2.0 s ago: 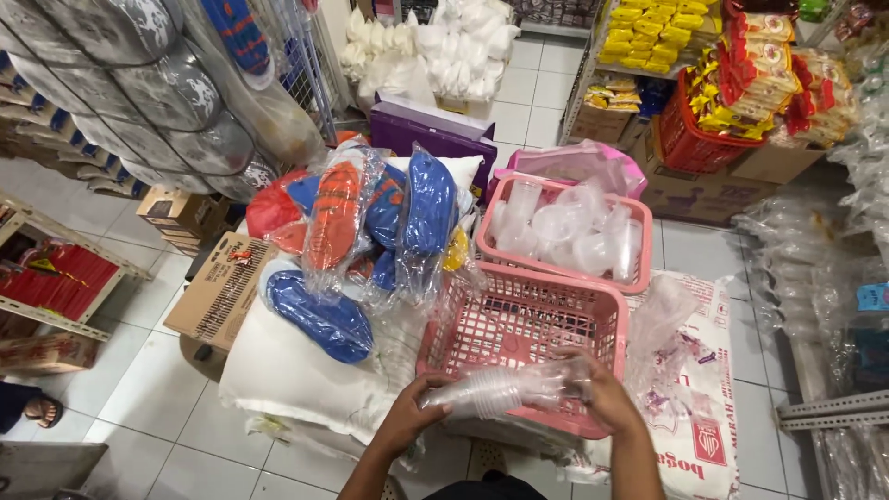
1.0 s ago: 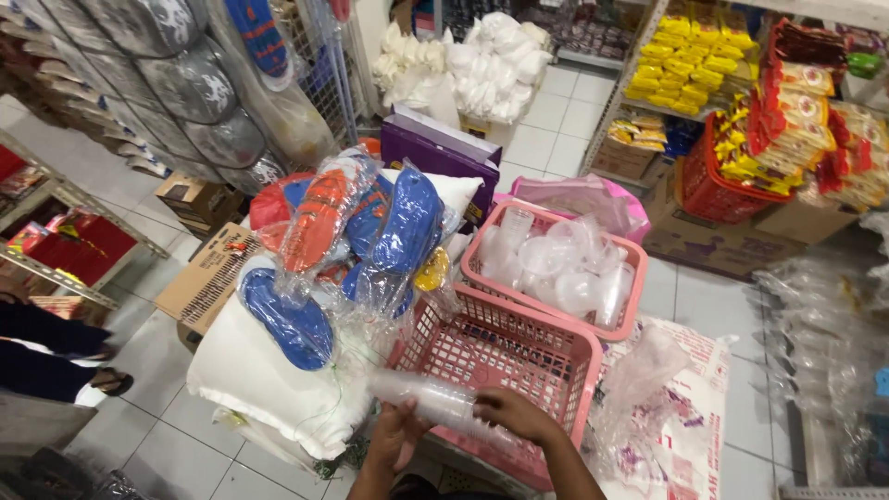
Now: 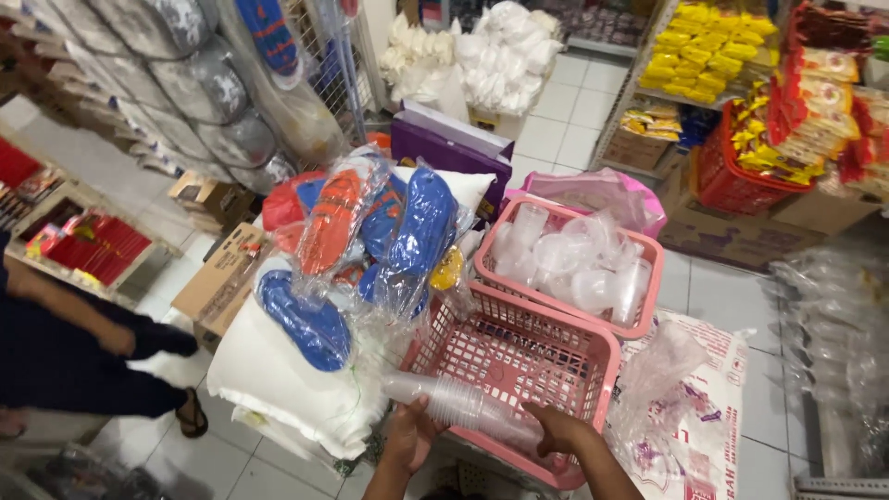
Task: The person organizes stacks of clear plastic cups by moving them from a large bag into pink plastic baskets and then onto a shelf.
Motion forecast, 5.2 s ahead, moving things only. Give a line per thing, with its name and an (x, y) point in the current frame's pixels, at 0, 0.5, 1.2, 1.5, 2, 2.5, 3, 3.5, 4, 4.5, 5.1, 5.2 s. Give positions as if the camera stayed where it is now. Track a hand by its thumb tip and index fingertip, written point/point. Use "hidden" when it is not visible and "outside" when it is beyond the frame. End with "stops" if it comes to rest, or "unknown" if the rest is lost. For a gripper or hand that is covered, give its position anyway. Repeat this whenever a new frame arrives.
long stack of clear plastic cups: (436, 397) (459, 396) (525, 419) (557, 449) (578, 422) (550, 357) (531, 337) (472, 332) (459, 341) (467, 346) (484, 352) (494, 357)
clear plastic cup: (514, 426) (534, 448) (576, 428) (629, 436) (683, 427) (655, 378) hidden hidden hidden hidden hidden hidden
clear plastic cup: hidden hidden hidden hidden hidden (509, 401) (509, 401) (509, 401) (535, 385) (537, 395) (528, 408) (530, 406)
left hand: (422, 393)/(424, 375) (447, 393)/(460, 383) (511, 427)/(526, 404) (548, 453)/(552, 420) (573, 424)/(575, 399) (535, 356)/(551, 343) (522, 342)/(522, 326) (462, 336)/(461, 321) (450, 341)/(452, 325) (458, 345)/(459, 330) (475, 357)/(477, 342) (485, 361)/(487, 347)
right hand: (543, 454)/(523, 403) (543, 422)/(541, 417) (594, 423)/(581, 407) (666, 443)/(654, 420) (710, 433)/(690, 425) (684, 388)/(667, 382) (579, 355)/(566, 353) (530, 443)/(520, 386) (554, 379)/(545, 374) (554, 399)/(549, 379) (561, 409)/(556, 396) (568, 410)/(562, 394)

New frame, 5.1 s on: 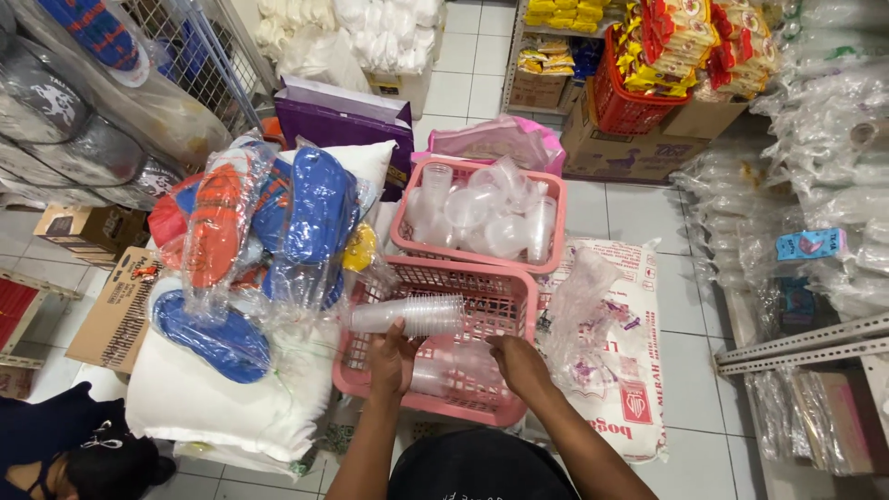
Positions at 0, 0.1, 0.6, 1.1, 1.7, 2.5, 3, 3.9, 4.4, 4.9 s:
long stack of clear plastic cups: (407, 315) (417, 318) (483, 339) (567, 376) (603, 392) (577, 375) (502, 359) hidden hidden hidden
clear plastic cup: (474, 358) (475, 357) (574, 345) (614, 385) hidden hidden hidden hidden hidden hidden
left hand: (398, 322)/(399, 307) (407, 323)/(410, 310) (475, 348)/(481, 338) (557, 379)/(556, 362) (591, 391)/(578, 377) (568, 379)/(549, 358) (497, 361)/(505, 343) unknown
right hand: (494, 352)/(489, 341) (500, 351)/(494, 338) (621, 354)/(611, 346) (671, 401)/(651, 380) (657, 401)/(639, 381) (623, 382)/(616, 354) (570, 359)/(543, 352) (449, 335)/(448, 319) unknown

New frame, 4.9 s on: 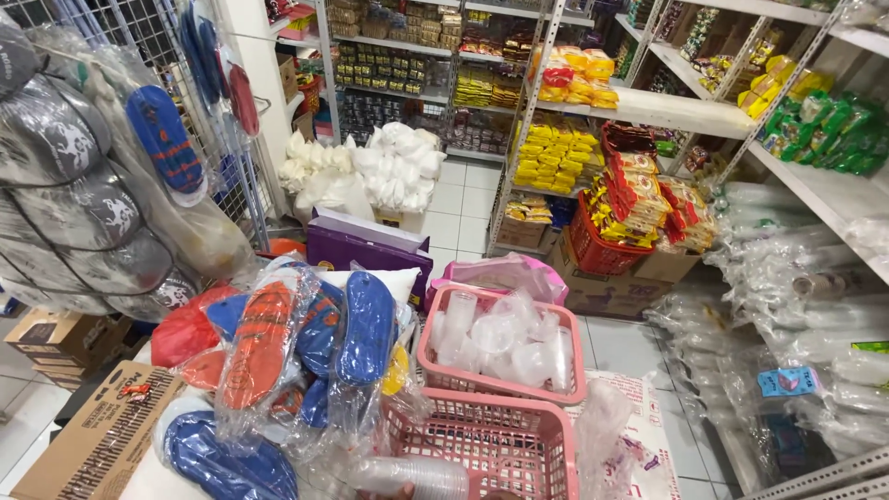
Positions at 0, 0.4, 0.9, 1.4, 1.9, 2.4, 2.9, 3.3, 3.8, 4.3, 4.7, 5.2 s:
long stack of clear plastic cups: hidden hidden hidden outside outside outside outside (345, 499) (393, 473) (431, 444) (430, 456) (436, 457)
clear plastic cup: hidden (516, 489) outside hidden hidden hidden hidden hidden hidden hidden hidden hidden

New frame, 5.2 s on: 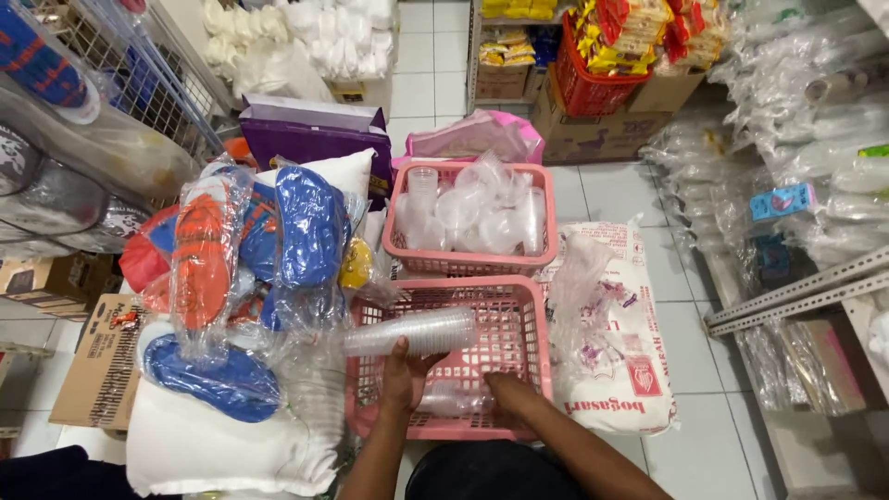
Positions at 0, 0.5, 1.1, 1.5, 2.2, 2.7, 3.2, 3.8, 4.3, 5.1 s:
long stack of clear plastic cups: (408, 335) (441, 349) (578, 374) (597, 381) (604, 392) (603, 385) (593, 391) (503, 361) (365, 377) (394, 369)
clear plastic cup: (476, 400) (523, 372) (671, 396) (679, 396) hidden hidden hidden hidden hidden hidden
short stack of clear plastic cups: (444, 399) (433, 401) (420, 403) (420, 403) (420, 403) (420, 403) (420, 403) (420, 403) (415, 410) hidden
left hand: (401, 340)/(418, 324) (437, 358)/(446, 335) (574, 376)/(569, 358) (593, 383)/(589, 367) (599, 394)/(595, 382) (579, 384)/(578, 369) (584, 395)/(568, 373) (508, 373)/(491, 345) (368, 387)/(363, 370) (383, 375)/(383, 351)
right hand: (482, 401)/(486, 385) (557, 387)/(544, 363) (682, 373)/(644, 369) (695, 394)/(664, 372) (673, 372)/(652, 359) (672, 414)/(644, 369) (655, 374)/(615, 386) (585, 357)/(541, 368) (417, 428)/(407, 397) (439, 402)/(454, 369)

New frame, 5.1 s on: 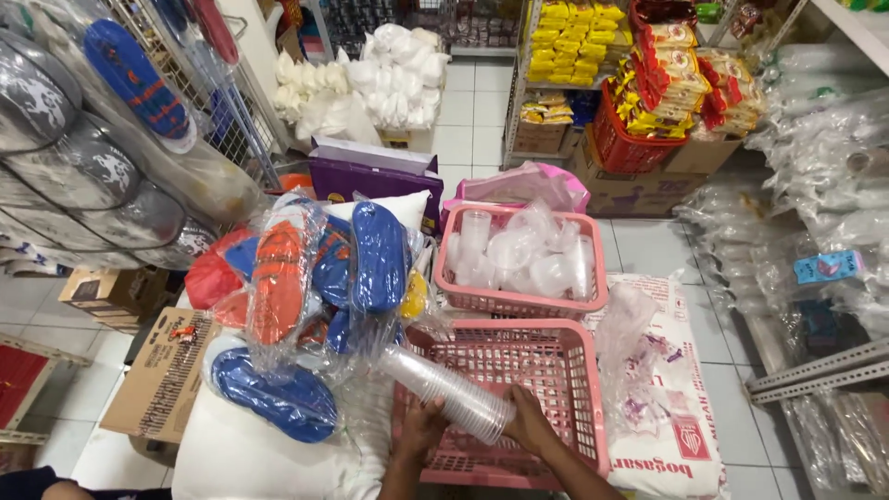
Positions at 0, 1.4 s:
long stack of clear plastic cups: (447, 393) (502, 463)
left hand: (441, 397)/(437, 375) (517, 484)/(496, 441)
right hand: (489, 430)/(503, 399) (560, 440)/(544, 415)

